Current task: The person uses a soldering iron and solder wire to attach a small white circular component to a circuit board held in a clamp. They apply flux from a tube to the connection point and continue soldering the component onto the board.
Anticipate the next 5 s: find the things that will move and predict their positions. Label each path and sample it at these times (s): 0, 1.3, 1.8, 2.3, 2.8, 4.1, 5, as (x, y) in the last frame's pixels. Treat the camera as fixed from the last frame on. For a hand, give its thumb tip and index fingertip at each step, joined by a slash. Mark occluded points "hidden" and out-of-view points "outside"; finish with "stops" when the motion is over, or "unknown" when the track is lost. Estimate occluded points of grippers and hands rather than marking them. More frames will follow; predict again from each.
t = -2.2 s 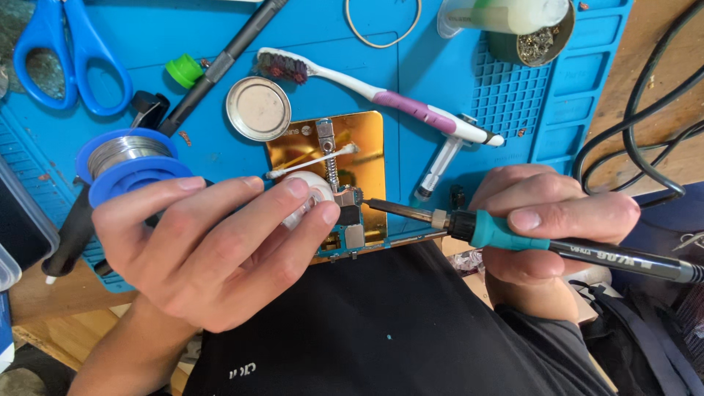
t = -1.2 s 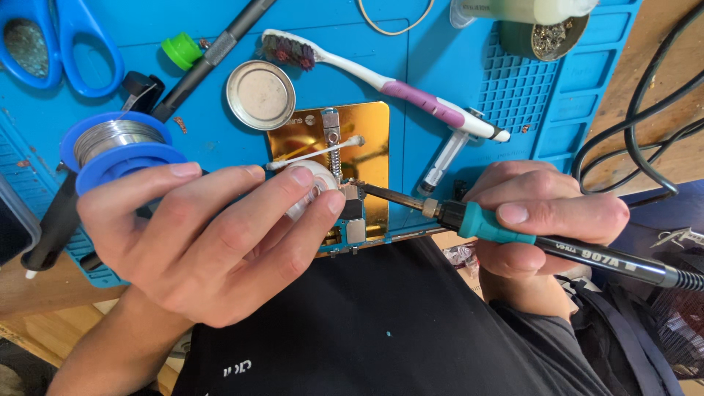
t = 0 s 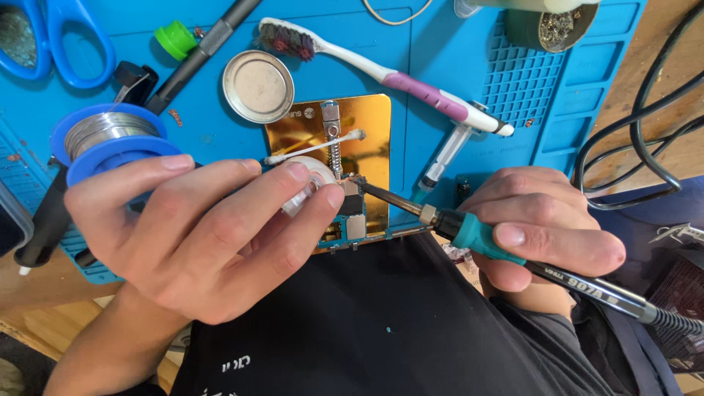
soldering iron with teal grip: (491, 241) (484, 237) (483, 236) (478, 239) stops
small white spool of desoldering wick: (310, 185) (320, 204) (322, 202) (314, 209) stops
left hand: (325, 180)/(338, 189) (326, 243)/(326, 219) (324, 221)/(326, 216) (298, 269)/(300, 233) (236, 249)/(243, 229) (232, 258)/(229, 239) (226, 253)/(222, 242)
right hand: (506, 283)/(528, 239) (488, 273)/(502, 236) (489, 271)/(511, 239) (486, 276)/(507, 243) (482, 275)/(501, 243) (488, 281)/(502, 246) (485, 276)/(501, 245)

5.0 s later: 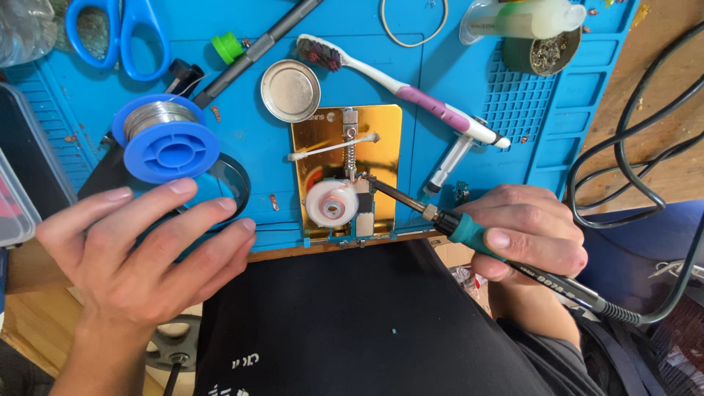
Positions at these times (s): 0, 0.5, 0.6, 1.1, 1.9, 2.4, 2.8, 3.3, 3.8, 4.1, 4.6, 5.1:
black curved tweezers: (261, 227) (261, 227) (261, 227) (261, 227) (234, 227) (254, 249) (337, 192) (341, 186) (349, 182) stops
left hand: (248, 233)/(244, 226) (238, 251)/(248, 230) (229, 263)/(236, 231) (256, 126)/(265, 151) (258, 216)/(252, 217) (250, 271)/(250, 232) (317, 178)/(320, 183) (326, 169)/(326, 174) (323, 163)/(330, 171) (323, 158)/(331, 167) (316, 157)/(328, 169) (338, 168)/(331, 162)

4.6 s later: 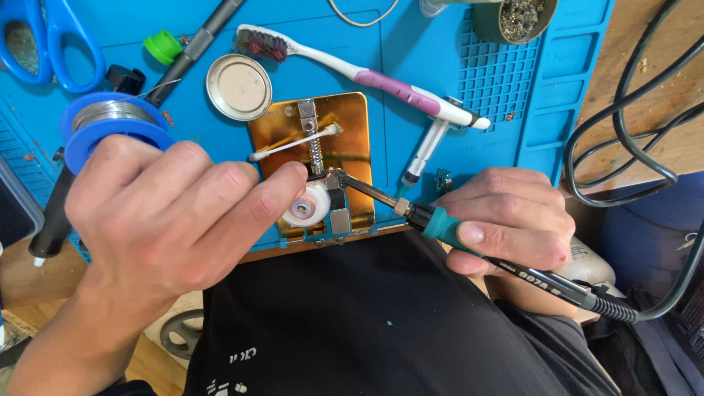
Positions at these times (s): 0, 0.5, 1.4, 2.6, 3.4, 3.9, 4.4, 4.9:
left hand: (268, 155)/(287, 166) (296, 165)/(290, 158) (300, 157)/(292, 157) (260, 146)/(289, 165) (272, 146)/(290, 162) (255, 135)/(288, 162) stops

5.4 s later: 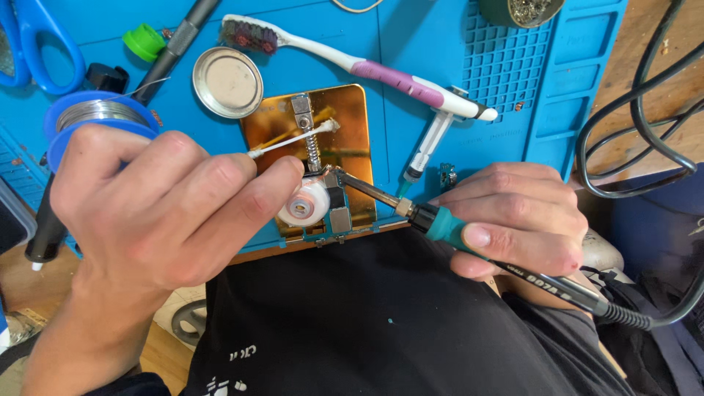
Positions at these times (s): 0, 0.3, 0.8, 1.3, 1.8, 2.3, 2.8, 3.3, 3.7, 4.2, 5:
black curved tweezers: (308, 174) (307, 173) (306, 175) (308, 173) (308, 173) (306, 173) (306, 174) (302, 174) (293, 171) (300, 174) (304, 173)
left hand: (260, 145)/(286, 161) (273, 145)/(283, 158) (269, 142)/(284, 160) (271, 140)/(286, 156) (266, 141)/(287, 161) (282, 145)/(282, 152) (266, 136)/(286, 159) (288, 140)/(281, 152) (285, 158)/(274, 155) (292, 156)/(287, 157) (285, 146)/(285, 154)

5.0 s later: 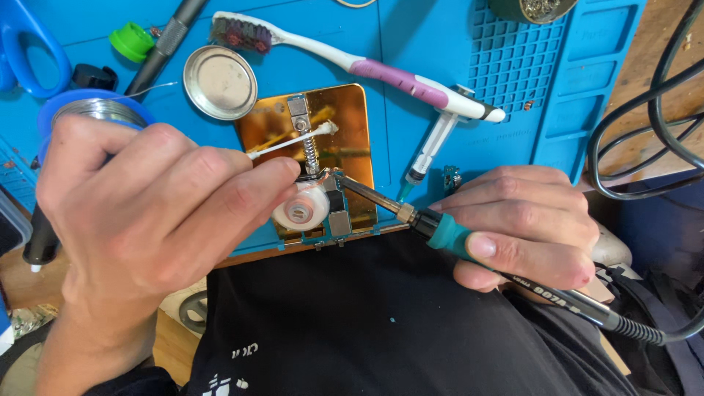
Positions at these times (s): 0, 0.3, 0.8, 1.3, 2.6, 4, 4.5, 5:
soldering iron with teal grip: (458, 239) (458, 239) (459, 238) (457, 235) (460, 234) (472, 241) (493, 235) (489, 232)
black curved tweezers: (304, 178) (307, 179) (306, 180) (305, 181) (303, 184) (291, 174) (286, 166) (271, 167)
left hand: (284, 151)/(284, 158) (275, 151)/(285, 166) (263, 149)/(285, 166) (257, 160)/(287, 169) (270, 173)/(287, 173) (253, 140)/(277, 161) (250, 151)/(269, 158) (233, 154)/(257, 149)
right hand: (468, 281)/(479, 240) (470, 282)/(482, 239) (469, 280)/(482, 240) (467, 277)/(476, 234) (476, 278)/(485, 234) (487, 289)/(507, 243) (511, 284)/(540, 237) (507, 278)/(530, 231)

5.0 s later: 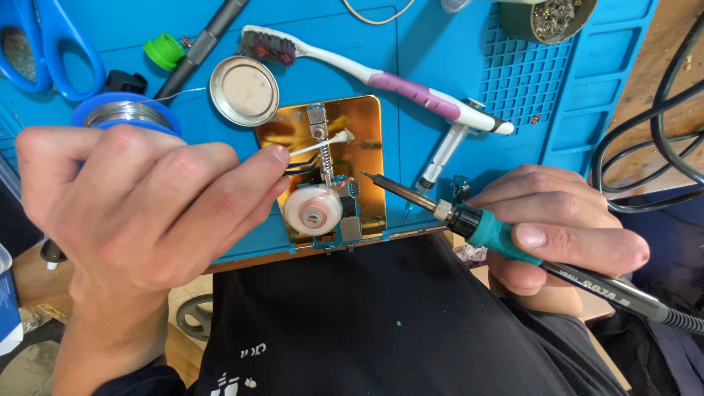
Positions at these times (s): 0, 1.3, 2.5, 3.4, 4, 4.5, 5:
black curved tweezers: (290, 169) (271, 180) (277, 175) (278, 170) stops
left hand: (257, 155)/(277, 152) (228, 176)/(259, 167) (236, 162)/(267, 164) (234, 163)/(273, 162) (231, 174)/(261, 166) (249, 178)/(271, 157) (244, 168)/(268, 162)

